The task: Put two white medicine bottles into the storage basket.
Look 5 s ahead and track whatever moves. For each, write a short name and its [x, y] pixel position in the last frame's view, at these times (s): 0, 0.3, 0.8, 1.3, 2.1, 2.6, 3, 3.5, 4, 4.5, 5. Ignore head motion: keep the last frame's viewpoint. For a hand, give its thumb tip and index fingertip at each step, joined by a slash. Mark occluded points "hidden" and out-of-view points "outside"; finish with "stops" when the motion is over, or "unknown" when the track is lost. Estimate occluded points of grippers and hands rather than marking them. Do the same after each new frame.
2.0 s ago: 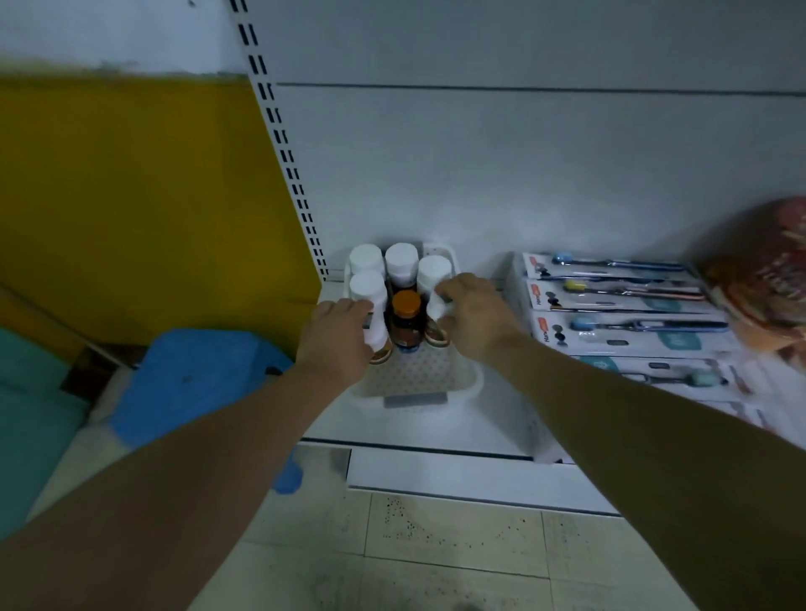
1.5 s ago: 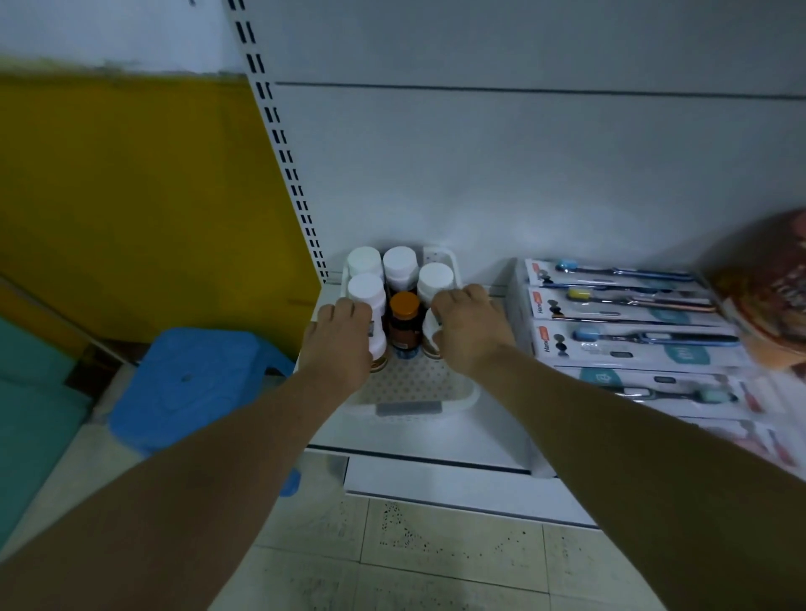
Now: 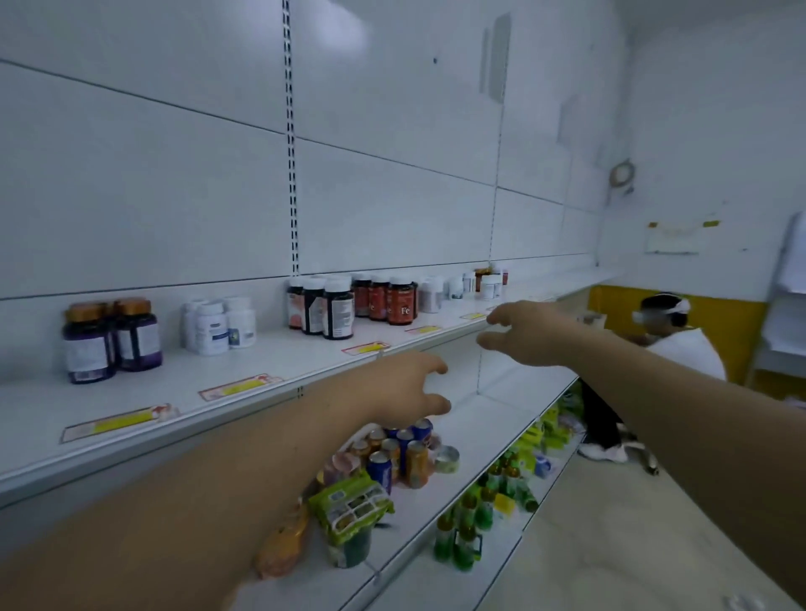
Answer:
white bottle with orange label: hidden hidden [472, 278] [472, 278] [474, 274] [490, 260] [501, 259] [508, 258] stops
left hand: [455, 398]/[451, 360] [486, 350]/[480, 325] [501, 305]/[494, 292] [503, 291]/[489, 281] [501, 277]/[491, 273] stops
right hand: [473, 334]/[485, 316] [493, 304]/[499, 293] [515, 280]/[518, 274] [517, 271]/[521, 275] [471, 271]/[466, 271] [486, 249]/[479, 246] [494, 248]/[489, 244] [499, 247]/[493, 247] [505, 246]/[493, 250] [497, 248]/[493, 252] [504, 259]/[496, 244]

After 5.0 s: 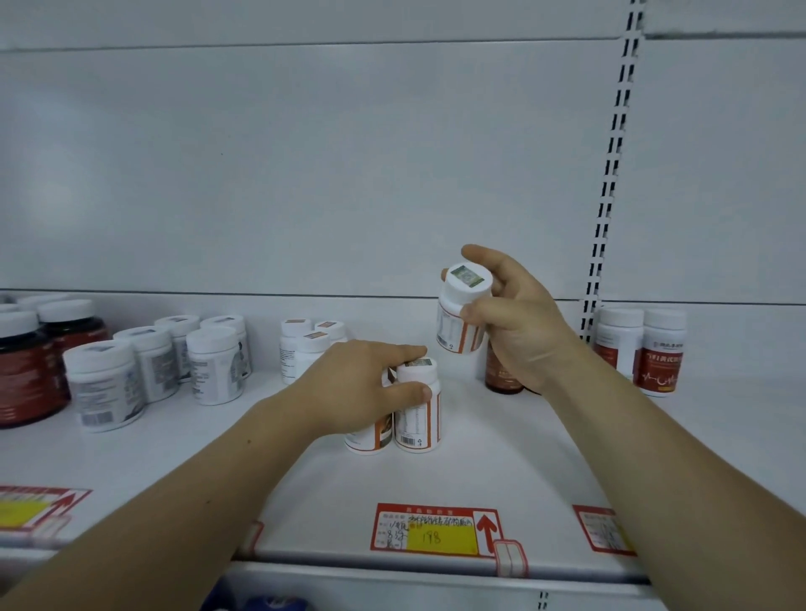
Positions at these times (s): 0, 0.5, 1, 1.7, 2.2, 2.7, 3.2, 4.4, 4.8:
white bottle with orange label: [369, 432] [368, 407] [378, 390] [398, 353] [385, 349] stops
white bottle with orange label: [417, 407] [417, 407] [415, 371] [423, 333] stops
white bottle with orange label: [463, 307] [443, 322] [420, 421] [424, 369] [397, 364] stops
white bottle with blue-green label: [312, 352] [312, 352] [312, 352] [312, 352] [312, 352] [308, 368] [266, 345] [258, 329] [260, 340]
white bottle with blue-green label: [331, 330] [331, 330] [331, 330] [331, 330] [331, 330] [354, 345] [329, 346] [352, 336] [345, 329]
left hand: [428, 383]/[427, 341] [396, 402]/[391, 327] [377, 417]/[380, 337] [390, 371]/[389, 310] [307, 354]/[301, 305] [313, 375]/[306, 333] [250, 343]/[264, 299] [250, 340]/[268, 300] [269, 374]/[271, 302]
right hand: [462, 316]/[460, 252] [430, 293]/[424, 265] [407, 403]/[417, 361] [411, 361]/[420, 329] [351, 324]/[360, 284] [352, 351]/[348, 316] [319, 321]/[330, 306] [346, 298]/[322, 308] [338, 297]/[322, 288]

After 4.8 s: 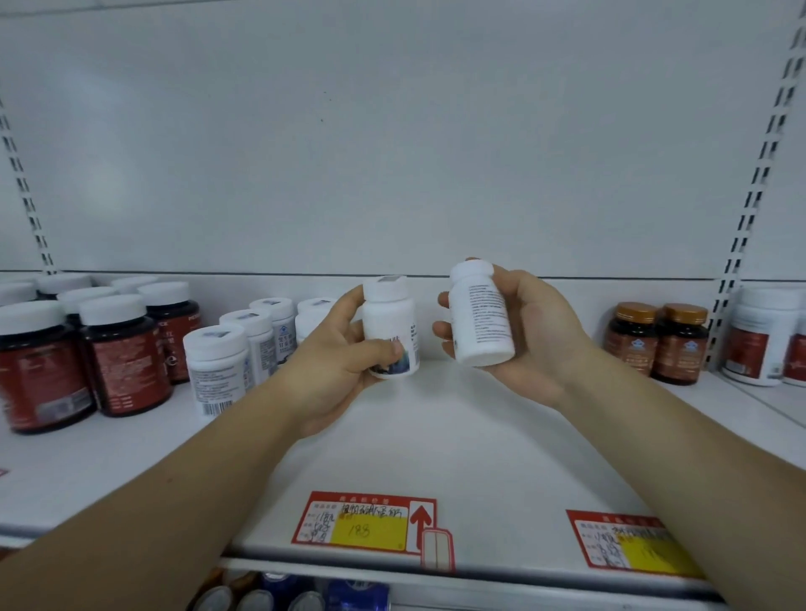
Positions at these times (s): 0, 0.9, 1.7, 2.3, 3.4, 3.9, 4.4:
white bottle with blue-green label: [390, 326] [392, 378] [385, 375] stops
white bottle with blue-green label: [480, 314] [495, 324] [459, 378] stops
white bottle with blue-green label: [415, 323] [415, 323] [415, 323] [396, 316] [474, 295] [475, 310] [465, 290]
left hand: [411, 364]/[395, 285] [411, 390]/[410, 324] [404, 390]/[400, 318] stops
right hand: [478, 278]/[455, 268] [484, 273]/[457, 286] [444, 365]/[433, 329] [381, 315]/[388, 298] [489, 229]/[440, 259] [499, 247]/[440, 261] [495, 225]/[449, 264]

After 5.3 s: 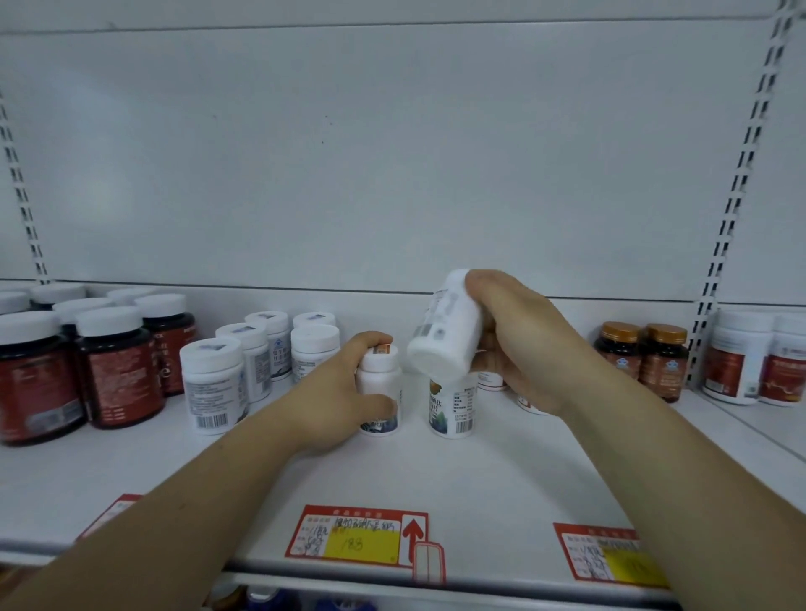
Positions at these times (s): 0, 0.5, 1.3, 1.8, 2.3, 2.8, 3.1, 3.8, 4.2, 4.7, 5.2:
white bottle with blue-green label: [379, 389] [378, 389] [381, 388] [380, 386] [376, 375] outside hidden outside outside outside outside
white bottle with blue-green label: [450, 328] [456, 403] [429, 367] [426, 352] [430, 350] stops
left hand: [395, 404]/[395, 339] [397, 403]/[391, 337] [397, 402]/[389, 346] [387, 391]/[389, 347] [384, 415]/[377, 363] outside unknown
right hand: [455, 278]/[445, 284] [430, 385]/[431, 356] [421, 343]/[429, 328] [433, 343]/[419, 305] [366, 349]/[369, 334] outside unknown

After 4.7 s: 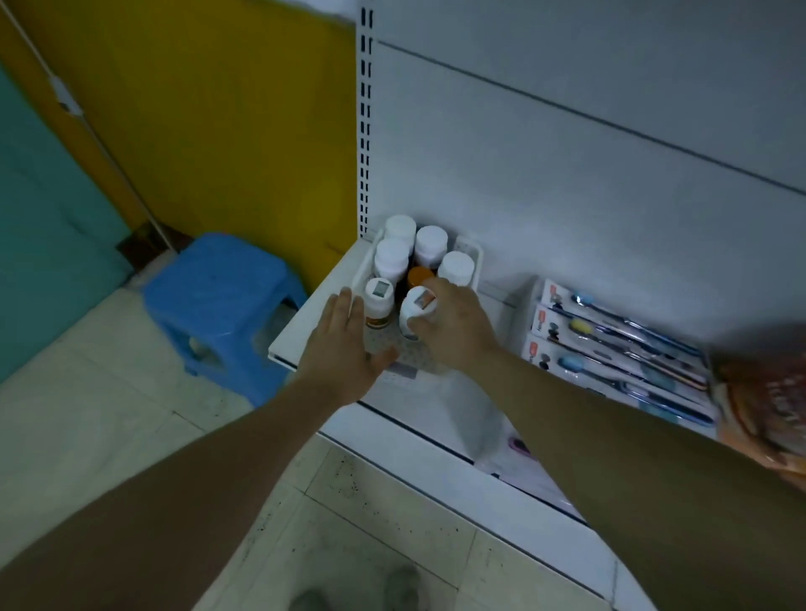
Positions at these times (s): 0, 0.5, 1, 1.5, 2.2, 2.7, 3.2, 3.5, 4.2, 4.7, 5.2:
white bottle with blue-green label: [417, 312] [402, 319] hidden hidden hidden hidden hidden hidden hidden hidden hidden
left hand: [395, 339]/[354, 286] [393, 341]/[365, 293] [515, 388]/[489, 320] unknown
right hand: [412, 317]/[418, 288] [399, 324]/[410, 280] [594, 322]/[621, 282] unknown

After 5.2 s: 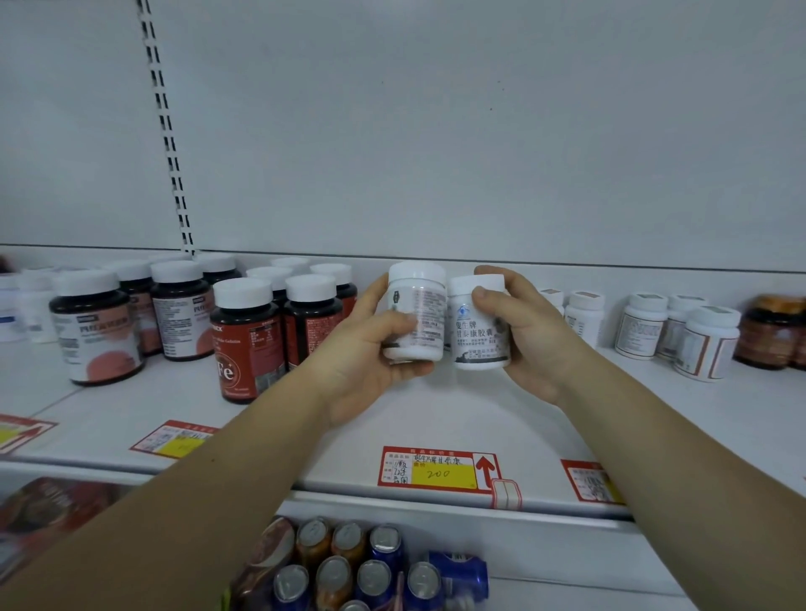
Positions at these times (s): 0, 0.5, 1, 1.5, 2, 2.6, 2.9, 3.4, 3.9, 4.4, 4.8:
wide white bottle with grey label: [416, 312] [409, 311] [403, 310] [401, 303] [391, 312] [405, 366] stops
wide white bottle with grey label: [480, 322] [495, 308] [491, 315] [465, 340] [480, 379] [492, 381] stops
wide white bottle with grey label: [419, 303] [419, 303] [419, 303] [419, 303] [419, 303] [419, 303] [419, 303] [423, 323] [429, 234] [420, 234] [433, 232]
left hand: [415, 320]/[416, 277] [396, 300]/[417, 289] [398, 301]/[417, 292] [384, 303]/[380, 250] [380, 284]/[390, 283] [410, 375]/[417, 313] [425, 306]/[421, 271] [436, 323]/[431, 292] [412, 209]/[427, 202] [423, 198]/[423, 191] [428, 203]/[442, 211]
right hand: [469, 290]/[472, 269] [502, 259]/[472, 267] [493, 274]/[461, 279] [461, 316]/[458, 294] [447, 351]/[464, 323] [462, 358]/[469, 324] [455, 356]/[462, 331] [450, 362]/[451, 337] [452, 359]/[450, 304] [449, 358]/[456, 310] [449, 360]/[455, 312]

